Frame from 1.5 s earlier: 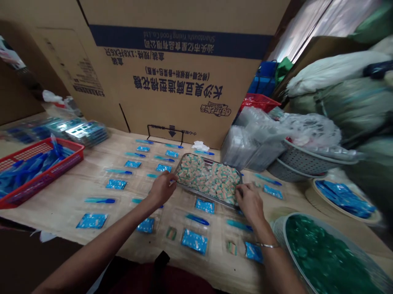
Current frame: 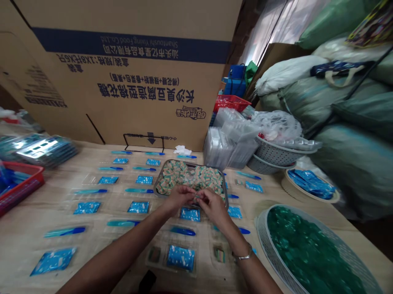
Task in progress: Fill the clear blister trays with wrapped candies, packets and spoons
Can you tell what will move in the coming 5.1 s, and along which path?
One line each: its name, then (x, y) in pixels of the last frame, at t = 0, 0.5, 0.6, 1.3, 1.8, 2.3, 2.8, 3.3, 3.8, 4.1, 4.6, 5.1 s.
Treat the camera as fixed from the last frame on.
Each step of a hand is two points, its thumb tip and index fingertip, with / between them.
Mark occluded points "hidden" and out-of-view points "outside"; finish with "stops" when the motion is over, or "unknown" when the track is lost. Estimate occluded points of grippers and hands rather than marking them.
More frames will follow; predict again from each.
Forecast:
orange and green wrapped candy: hidden hidden hidden hidden hidden hidden (192, 199) (179, 202) (174, 208) (168, 209) (168, 212) (168, 212)
left hand: (200, 195)/(196, 194) (198, 195)/(194, 195) (198, 197)/(193, 194) (195, 196)/(191, 193) (196, 197)/(193, 194) (192, 193)/(188, 189) (197, 197)/(194, 196) (170, 201)/(171, 198) (162, 220)/(166, 218) unknown
right hand: (198, 199)/(197, 199) (196, 196)/(195, 196) (200, 192)/(198, 192) (202, 191)/(200, 193) (196, 193)/(192, 195) (197, 196)/(199, 194) (192, 197)/(195, 198) (181, 201)/(184, 200) (178, 206)/(179, 207) (173, 211)/(169, 211) (185, 200)/(181, 203) (194, 194)/(192, 196)

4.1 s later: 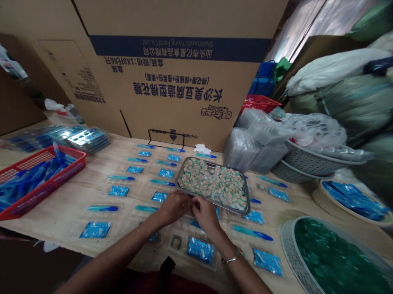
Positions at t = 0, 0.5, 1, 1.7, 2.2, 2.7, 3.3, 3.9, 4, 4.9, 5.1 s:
right hand: (193, 205)/(189, 204) (205, 196)/(201, 198) (214, 192)/(212, 193) (207, 187)/(203, 186) (214, 169)/(212, 170) (212, 179)/(209, 179) (210, 187)/(209, 188) (209, 187)/(207, 188) (212, 187)/(209, 189) (207, 188)/(205, 189) (211, 181)/(209, 183)

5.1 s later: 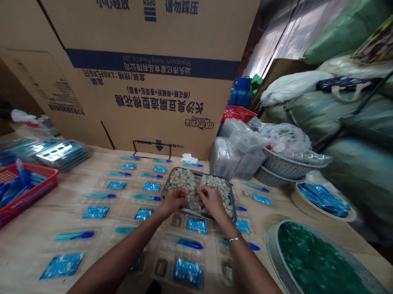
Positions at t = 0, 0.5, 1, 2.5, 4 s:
metal tray of wrapped candies: (199, 192) (199, 192) (199, 192) (174, 193) (163, 200)
left hand: (191, 201)/(188, 196) (189, 201)/(186, 196) (190, 201)/(188, 198) (141, 184)/(138, 184) (131, 195)/(127, 198)
right hand: (198, 193)/(196, 195) (194, 194)/(192, 194) (191, 200)/(186, 198) (209, 204)/(207, 204) (224, 220)/(220, 223)

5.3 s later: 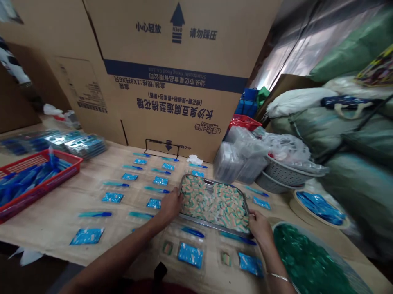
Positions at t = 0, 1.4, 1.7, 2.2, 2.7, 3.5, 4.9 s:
left hand: (180, 194)/(178, 195) (192, 202)/(195, 204) (197, 202)/(197, 202) (189, 206)/(190, 200) (193, 203)/(192, 200) (191, 202)/(189, 199) (190, 203)/(187, 201)
right hand: (251, 214)/(245, 211) (203, 200)/(202, 202) (195, 201)/(194, 203) (199, 209)/(194, 208) (197, 199)/(197, 202) (197, 209)/(195, 210) (192, 201)/(193, 202)

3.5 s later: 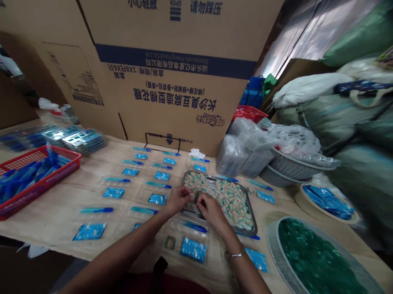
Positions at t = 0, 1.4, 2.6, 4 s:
orange and green wrapped candy: hidden (192, 195) (194, 197) (144, 193)
left hand: (193, 197)/(192, 195) (192, 199)/(189, 197) (194, 200)/(194, 199) (110, 233)/(106, 220)
right hand: (200, 204)/(198, 205) (194, 196)/(196, 198) (196, 201)/(194, 203) (145, 194)/(140, 195)

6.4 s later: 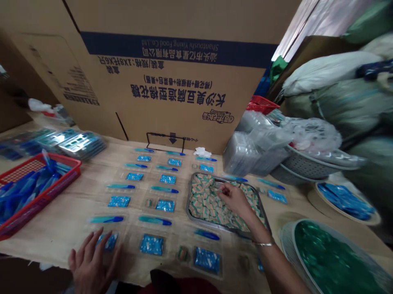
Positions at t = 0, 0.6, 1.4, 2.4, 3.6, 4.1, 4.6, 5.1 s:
orange and green wrapped candy: hidden hidden hidden (209, 193) (201, 201) (200, 195) (200, 198) (202, 199)
left hand: (114, 249)/(112, 232) (190, 198)/(191, 198) (200, 189)/(199, 188) (211, 192)/(207, 191) (204, 200)/(201, 198) (205, 197)/(202, 195) (204, 199)/(202, 197) (206, 202)/(203, 200)
right hand: (218, 193)/(217, 194) (222, 208)/(220, 211) (207, 187)/(207, 188) (210, 190)/(209, 191) (205, 197)/(202, 198) (210, 186)/(207, 184) (212, 189)/(208, 185) (205, 204)/(201, 204)

